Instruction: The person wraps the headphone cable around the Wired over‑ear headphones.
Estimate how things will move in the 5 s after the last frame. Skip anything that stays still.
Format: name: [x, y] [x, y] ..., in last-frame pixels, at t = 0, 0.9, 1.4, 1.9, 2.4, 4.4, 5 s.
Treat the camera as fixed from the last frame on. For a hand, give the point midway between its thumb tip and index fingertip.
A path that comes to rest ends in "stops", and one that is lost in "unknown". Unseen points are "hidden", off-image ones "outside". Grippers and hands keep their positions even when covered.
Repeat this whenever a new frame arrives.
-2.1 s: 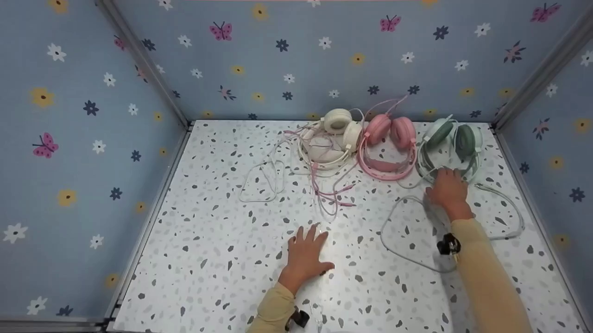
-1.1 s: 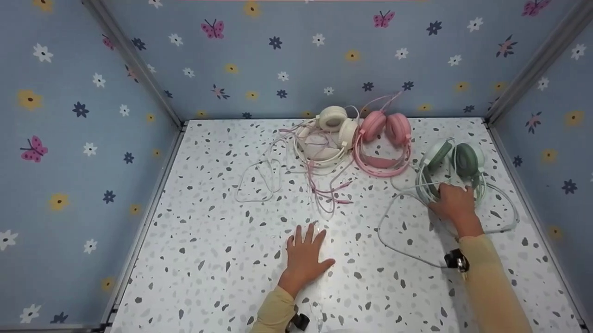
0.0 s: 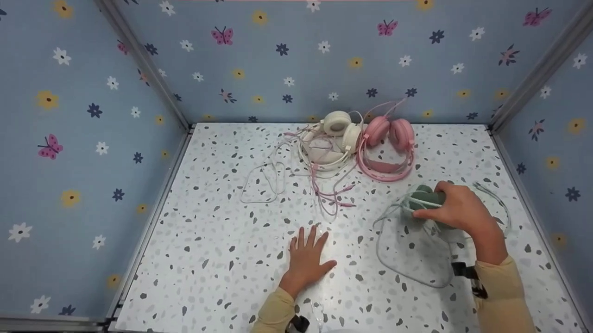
mint green wired headphones: [424, 203] [412, 212] [401, 205] [385, 211] [389, 219] [380, 197] [381, 190]
left hand: [324, 241] [324, 242] [323, 240] [343, 205] [325, 200] [355, 206] [361, 209]
right hand: [417, 200] [414, 200] [410, 193] [397, 198] [410, 205] [417, 189] [418, 184]

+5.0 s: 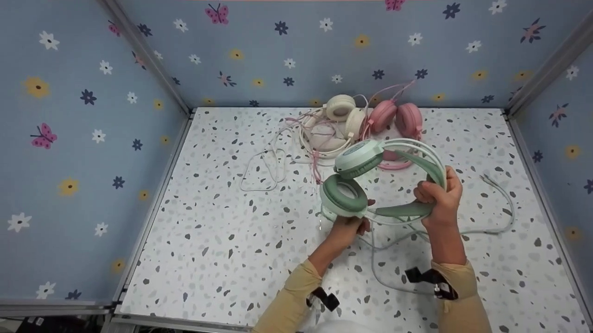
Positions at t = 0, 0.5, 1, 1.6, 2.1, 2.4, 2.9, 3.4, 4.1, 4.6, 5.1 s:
mint green wired headphones: [382, 182] [376, 179] [384, 176] [392, 178] [398, 185] [399, 192] [404, 187] [406, 194] [406, 187] [379, 199] [365, 210]
left hand: [361, 200] [355, 215] [362, 211] [348, 234] [339, 226] [339, 224] [338, 224] [342, 229] [317, 229] [334, 225] [339, 201]
right hand: [421, 177] [412, 176] [424, 180] [423, 186] [431, 179] [430, 185] [442, 179] [435, 189] [446, 189] [412, 191] [396, 195]

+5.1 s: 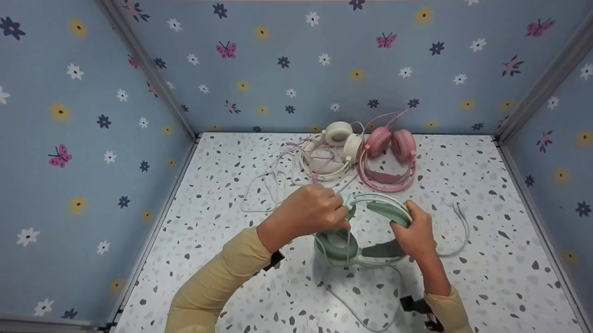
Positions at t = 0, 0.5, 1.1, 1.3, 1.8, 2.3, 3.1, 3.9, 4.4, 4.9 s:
mint green wired headphones: [361, 229] [355, 237] [353, 248] [358, 245] [364, 237] [372, 217] [418, 192] [413, 195] [405, 201] [390, 214]
left hand: [334, 217] [336, 208] [327, 191] [338, 200] [343, 217] [343, 240] [329, 256] [329, 253] [320, 242] [329, 203]
right hand: [391, 214] [383, 219] [385, 228] [391, 226] [402, 218] [408, 207] [455, 200] [448, 196] [437, 197] [418, 201]

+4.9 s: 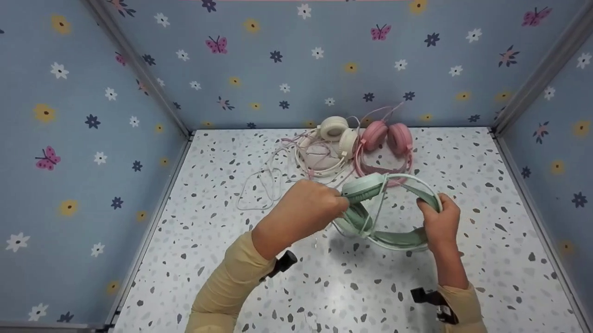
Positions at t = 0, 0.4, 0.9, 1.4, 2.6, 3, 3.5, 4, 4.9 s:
mint green wired headphones: [386, 210] [371, 214] [364, 228] [359, 248] [364, 216] [370, 213] [392, 202] [386, 203] [389, 208]
left hand: [324, 201] [335, 199] [332, 178] [322, 167] unknown
right hand: [415, 196] [398, 198] [389, 208] [386, 220] [400, 203] [408, 199] [432, 195] [423, 195] [415, 199]

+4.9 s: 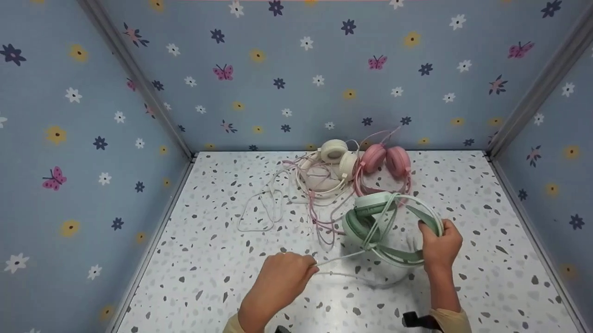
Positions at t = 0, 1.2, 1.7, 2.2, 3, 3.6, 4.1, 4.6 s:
mint green wired headphones: [391, 228] [356, 275] [365, 265] [370, 234] [388, 220] [385, 225] [373, 237] [363, 251]
left hand: [308, 267] [327, 208] [335, 216] [334, 228] [326, 278] [331, 280] [325, 268] [331, 248]
right hand: [417, 220] [385, 246] [396, 237] [413, 227] [427, 220] [420, 219] [401, 222] [390, 230]

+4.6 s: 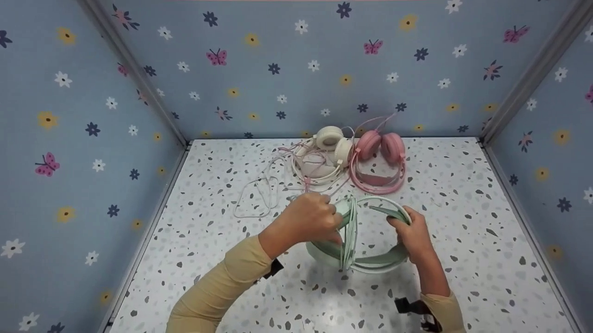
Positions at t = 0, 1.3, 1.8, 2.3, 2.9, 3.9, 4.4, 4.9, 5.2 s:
mint green wired headphones: [358, 234] [351, 254] [349, 251] [352, 237] [363, 217] [363, 209] [362, 210] [359, 214] [353, 218]
left hand: [326, 230] [333, 210] [335, 208] unknown
right hand: [384, 214] [374, 228] [382, 228] [392, 222] [400, 213] [392, 223] [389, 225] [384, 226] [382, 225]

